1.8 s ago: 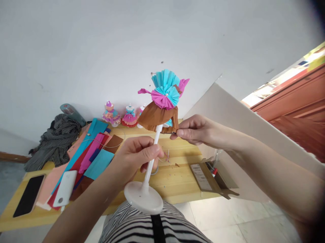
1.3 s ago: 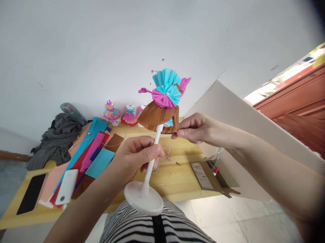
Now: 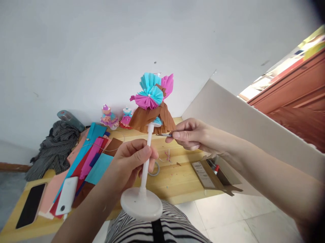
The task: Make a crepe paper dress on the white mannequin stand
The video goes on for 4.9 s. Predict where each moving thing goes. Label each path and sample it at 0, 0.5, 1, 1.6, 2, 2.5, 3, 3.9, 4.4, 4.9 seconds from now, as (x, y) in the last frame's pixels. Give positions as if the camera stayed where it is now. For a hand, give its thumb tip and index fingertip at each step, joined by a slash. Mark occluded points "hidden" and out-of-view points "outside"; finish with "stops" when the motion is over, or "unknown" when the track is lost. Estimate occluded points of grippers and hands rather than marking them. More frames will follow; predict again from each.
right hand: (170, 134)/(169, 143) (172, 136)/(171, 145) (170, 136)/(170, 144) (170, 136)/(170, 145) (168, 138)/(168, 145) (166, 137)/(167, 144) stops

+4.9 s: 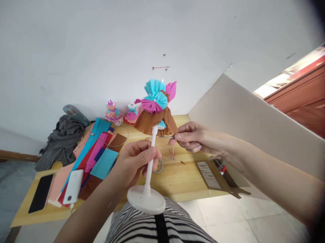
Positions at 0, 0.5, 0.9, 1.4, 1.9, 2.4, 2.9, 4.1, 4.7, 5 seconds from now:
white mannequin stand with brown, blue and pink paper dress: (155, 120) (155, 120) (156, 121) (156, 120) (157, 121) (158, 121) (159, 121) (160, 122) (149, 121) (150, 123)
blue-handled thread snips: (171, 136) (171, 136) (172, 136) (172, 136) (172, 140) (171, 139) (173, 137) (173, 142) (166, 146) (164, 144)
left hand: (160, 147)/(160, 159) (159, 146)/(159, 159) (159, 145)/(159, 157) (160, 146)/(159, 157) (159, 144)/(160, 156) (160, 145)/(161, 157) (162, 146)/(162, 158) (162, 146)/(162, 158) (152, 148)/(155, 157) (153, 148)/(156, 159)
right hand: (172, 138)/(173, 145) (172, 138)/(173, 145) (172, 137)/(173, 144) (173, 136)/(174, 144) (174, 140)/(174, 147) (172, 139)/(172, 146) (173, 139)/(175, 146) (175, 143)/(174, 150) (168, 146)/(164, 153) (163, 148)/(165, 153)

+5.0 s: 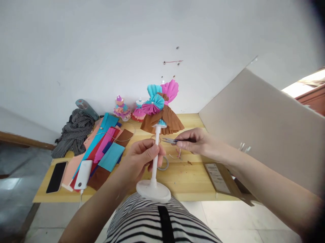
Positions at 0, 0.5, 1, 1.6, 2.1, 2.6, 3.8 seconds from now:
white mannequin stand with brown, blue and pink paper dress: (160, 118) (163, 117) (165, 115) (165, 115) (166, 116) (167, 116) (164, 117)
right hand: (172, 145)/(174, 150) (174, 137)/(172, 143) (174, 136)/(172, 142) (175, 135)/(174, 142) (175, 137)/(173, 143) (174, 136)/(175, 142) (174, 141)/(174, 145)

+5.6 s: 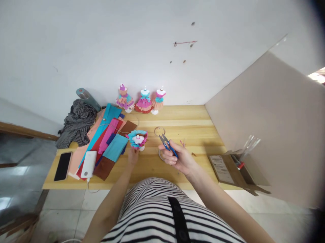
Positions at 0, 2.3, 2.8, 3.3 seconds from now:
white mannequin stand with brown, blue and pink paper dress: (138, 141) hidden (134, 124) (164, 126)
blue-handled thread snips: (168, 145) (190, 161) (188, 157) (175, 149)
right hand: (168, 142)/(161, 148) (191, 156)/(185, 163) (189, 154)/(182, 156) (161, 148)/(162, 153)

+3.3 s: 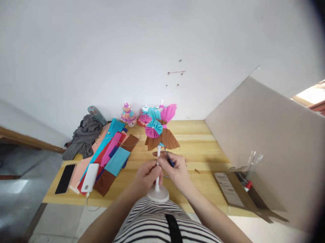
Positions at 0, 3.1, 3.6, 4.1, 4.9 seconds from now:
white mannequin stand with brown, blue and pink paper dress: (160, 138) (146, 149) (143, 146) (143, 150) (152, 152)
blue-handled thread snips: (169, 159) (151, 166) (146, 161) (150, 163) hidden
left hand: (163, 164)/(161, 180) (142, 132)/(146, 130) (139, 159)/(140, 160) (133, 138)/(137, 140) (120, 132)/(127, 130)
right hand: (157, 158)/(158, 163) (142, 165)/(145, 174) (142, 160)/(142, 164) (142, 162)/(142, 169) (147, 165)/(149, 172)

